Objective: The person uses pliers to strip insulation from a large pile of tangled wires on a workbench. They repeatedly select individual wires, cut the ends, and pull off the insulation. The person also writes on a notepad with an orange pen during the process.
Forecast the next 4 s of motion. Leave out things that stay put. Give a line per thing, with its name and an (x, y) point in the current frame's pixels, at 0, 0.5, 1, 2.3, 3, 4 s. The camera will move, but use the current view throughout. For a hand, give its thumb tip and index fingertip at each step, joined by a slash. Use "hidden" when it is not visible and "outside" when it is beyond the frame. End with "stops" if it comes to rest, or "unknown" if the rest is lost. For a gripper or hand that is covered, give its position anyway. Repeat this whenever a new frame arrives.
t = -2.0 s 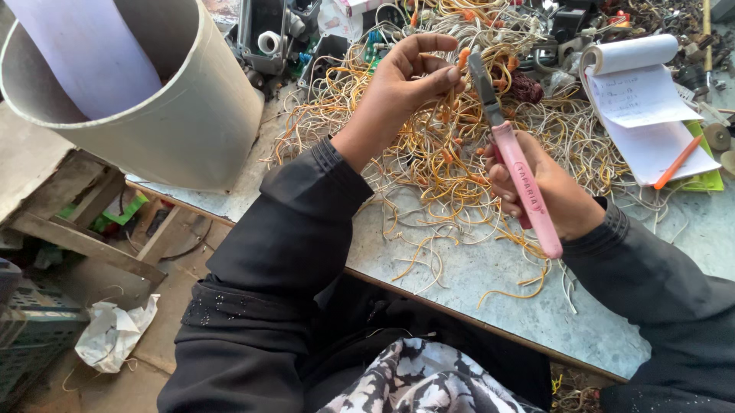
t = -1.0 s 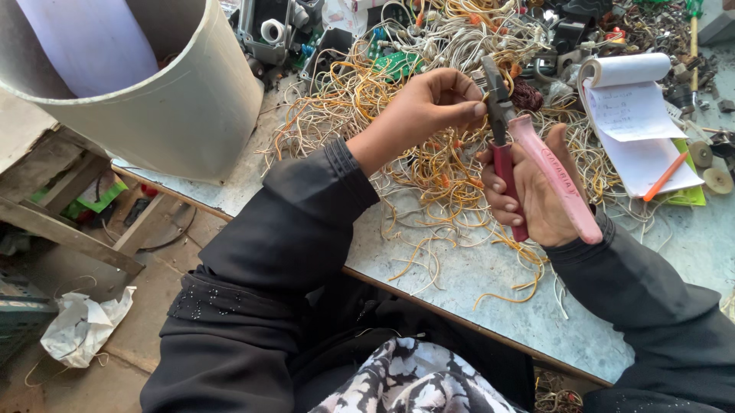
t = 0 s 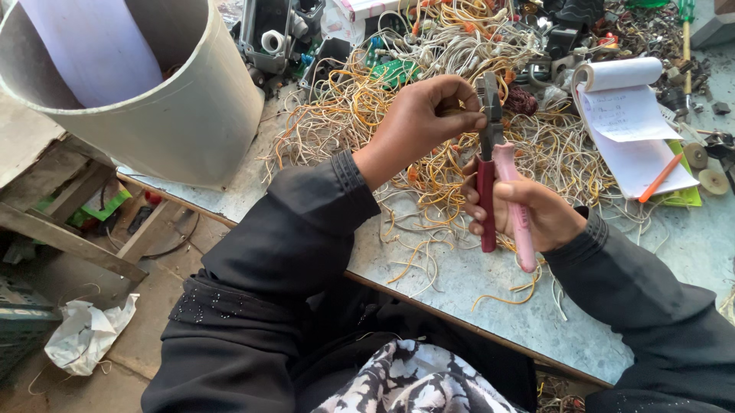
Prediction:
pink-handled pliers: (494, 155) (495, 162) (507, 162) (480, 176) (479, 176) (491, 175)
yellow wire with orange tip: hidden hidden (420, 75) (475, 116) (481, 134) (455, 113)
left hand: (483, 122)/(475, 107) (488, 128)/(478, 111) (433, 50)/(432, 47) (477, 116)/(482, 106) (482, 136)/(490, 127) (455, 109)/(457, 102)
right hand: (501, 186)/(466, 174) (487, 195)/(466, 178) (492, 202)/(468, 175) (477, 206)/(452, 171) (478, 207)/(454, 169) (482, 181)/(468, 179)

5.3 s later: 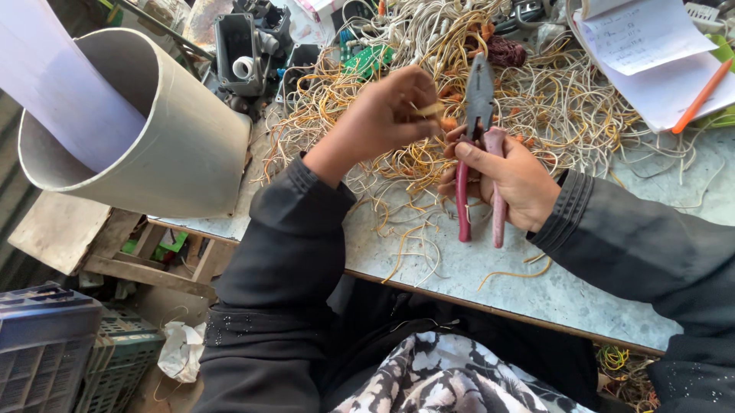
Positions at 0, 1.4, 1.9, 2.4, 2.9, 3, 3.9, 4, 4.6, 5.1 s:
pink-handled pliers: (479, 138) (490, 134) (466, 146) (459, 150) (457, 152) (457, 151) (456, 155) (459, 151) (472, 151) (467, 155)
yellow wire with orange tip: (432, 111) (445, 138) (434, 70) (451, 79) (446, 71) (446, 74) (452, 106) stops
left hand: (436, 127)/(436, 99) (437, 135)/(440, 130) (426, 79)/(431, 60) (445, 101)/(449, 83) (424, 95)/(445, 65) (430, 103)/(450, 76) (448, 108)/(457, 96) (449, 106)/(457, 93) (451, 106)/(460, 92) (449, 111)/(459, 98)
right hand: (466, 147)/(455, 138) (473, 146)/(466, 135) (459, 157)/(440, 136) (454, 162)/(436, 141) (449, 168)/(442, 164) (448, 170)/(438, 170) (451, 166)/(439, 156) (458, 166)/(441, 156) (453, 165)/(439, 169) (457, 155)/(432, 155)

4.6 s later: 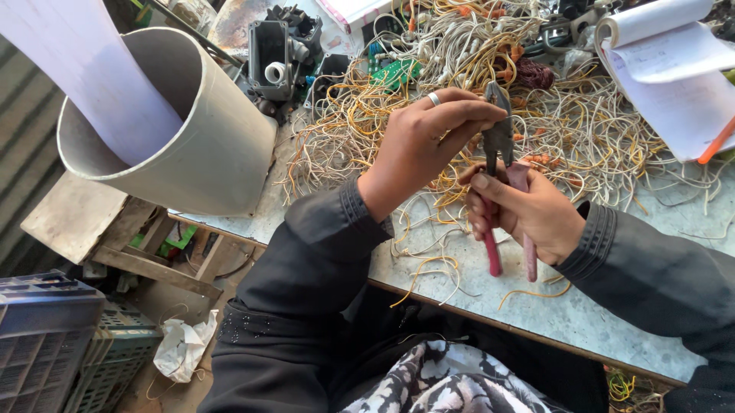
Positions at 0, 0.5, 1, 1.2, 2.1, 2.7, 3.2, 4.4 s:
pink-handled pliers: (501, 168) (494, 170) (490, 176) (489, 177) (487, 174) (494, 176) (503, 177) (505, 176)
yellow wire with orange tip: (494, 119) (488, 122) (485, 131) (483, 133) (490, 133) (491, 133) (495, 128) hidden
left hand: (487, 123)/(498, 109) (483, 127)/(494, 115) (483, 131)/(495, 126) (481, 135)/(493, 129) (483, 135)/(498, 129) (485, 135)/(498, 127) (490, 130)/(499, 122) (451, 180)/(461, 158)
right hand: (481, 180)/(465, 182) (485, 170)/(457, 168) (480, 175)/(458, 175) (481, 176)/(456, 174) (480, 176)/(454, 173) (488, 178)/(461, 173) (495, 183)/(468, 173) (500, 179)/(478, 173)

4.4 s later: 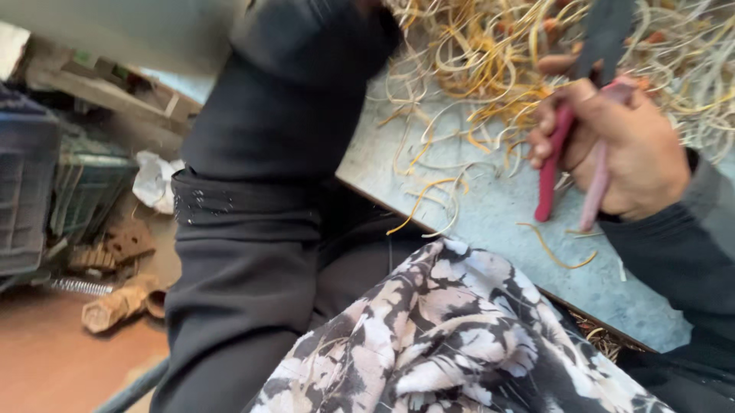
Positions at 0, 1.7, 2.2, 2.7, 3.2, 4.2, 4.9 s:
pink-handled pliers: (591, 86) hidden outside (651, 61) (707, 38) (662, 52) (614, 66)
yellow wire with orange tip: hidden hidden hidden (552, 19) outside outside outside
loose yellow and white wire scraps: (559, 252) (623, 223) (580, 186) stops
left hand: (518, 78)/(546, 46) (560, 224)/(618, 223) (569, 159)/(553, 122) (542, 45)/(559, 14) outside outside outside

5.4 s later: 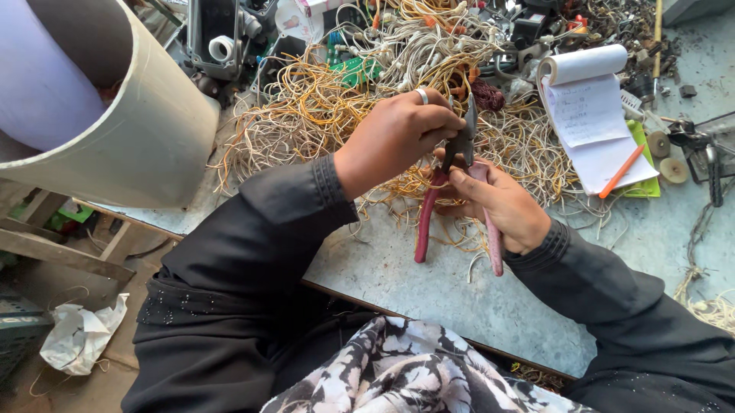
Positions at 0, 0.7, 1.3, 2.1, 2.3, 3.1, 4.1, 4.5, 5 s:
pink-handled pliers: (458, 166) (463, 172) (462, 176) (461, 180) (460, 180) (458, 181) (460, 180) (472, 176) (472, 175)
yellow wire with orange tip: (457, 125) (453, 124) (454, 125) (413, 99) hidden hidden hidden hidden hidden
yellow wire with orange tip: hidden hidden hidden hidden (403, 101) (411, 137) (423, 167) (457, 179) (439, 162)
left hand: (448, 132)/(459, 124) (446, 133)/(454, 123) (445, 137)/(458, 125) (434, 100)/(433, 92) (414, 75)/(412, 62) (402, 133)/(429, 119) (432, 160)/(427, 149) (456, 176)/(460, 165) (409, 126)/(422, 127)
right hand: (461, 172)/(444, 164) (458, 177)/(444, 166) (452, 183)/(430, 174) (442, 186)/(443, 200) (447, 183)/(435, 191) (446, 186)/(427, 196) (450, 186)/(434, 194) (468, 169)/(448, 183) (454, 180)/(446, 191)

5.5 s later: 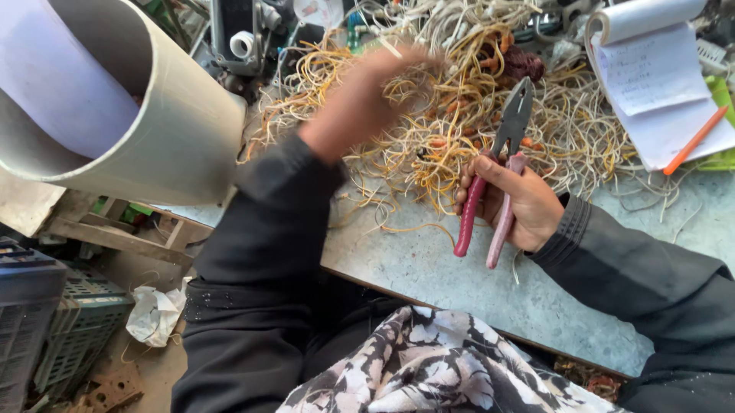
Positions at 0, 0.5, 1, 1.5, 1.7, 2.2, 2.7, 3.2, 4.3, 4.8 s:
pink-handled pliers: (504, 156) (514, 149) (514, 148) (519, 145) (520, 145) (505, 152) (494, 153) (488, 157) (491, 160) (487, 168)
yellow wire with orange tip: (459, 154) (470, 140) (479, 152) (477, 142) (480, 140) (473, 102) (478, 95) (491, 94) (486, 114) (480, 128)
left hand: (423, 96)/(448, 61) (444, 144)/(470, 126) (480, 166)/(502, 116) (468, 152)/(471, 139) (467, 143)/(474, 135) (461, 113)/(469, 90) (466, 115)/(477, 101) (471, 122)/(488, 108) (479, 134)/(491, 105) (476, 127)/(485, 115)
right hand: (484, 160)/(473, 173) (492, 154)/(486, 164) (494, 154)/(483, 158) (498, 152)/(491, 155) (502, 146)/(491, 153) (495, 145)/(458, 151) (491, 153)/(458, 151) (482, 166)/(458, 160) (483, 162)/(458, 166) (481, 171)/(455, 167)

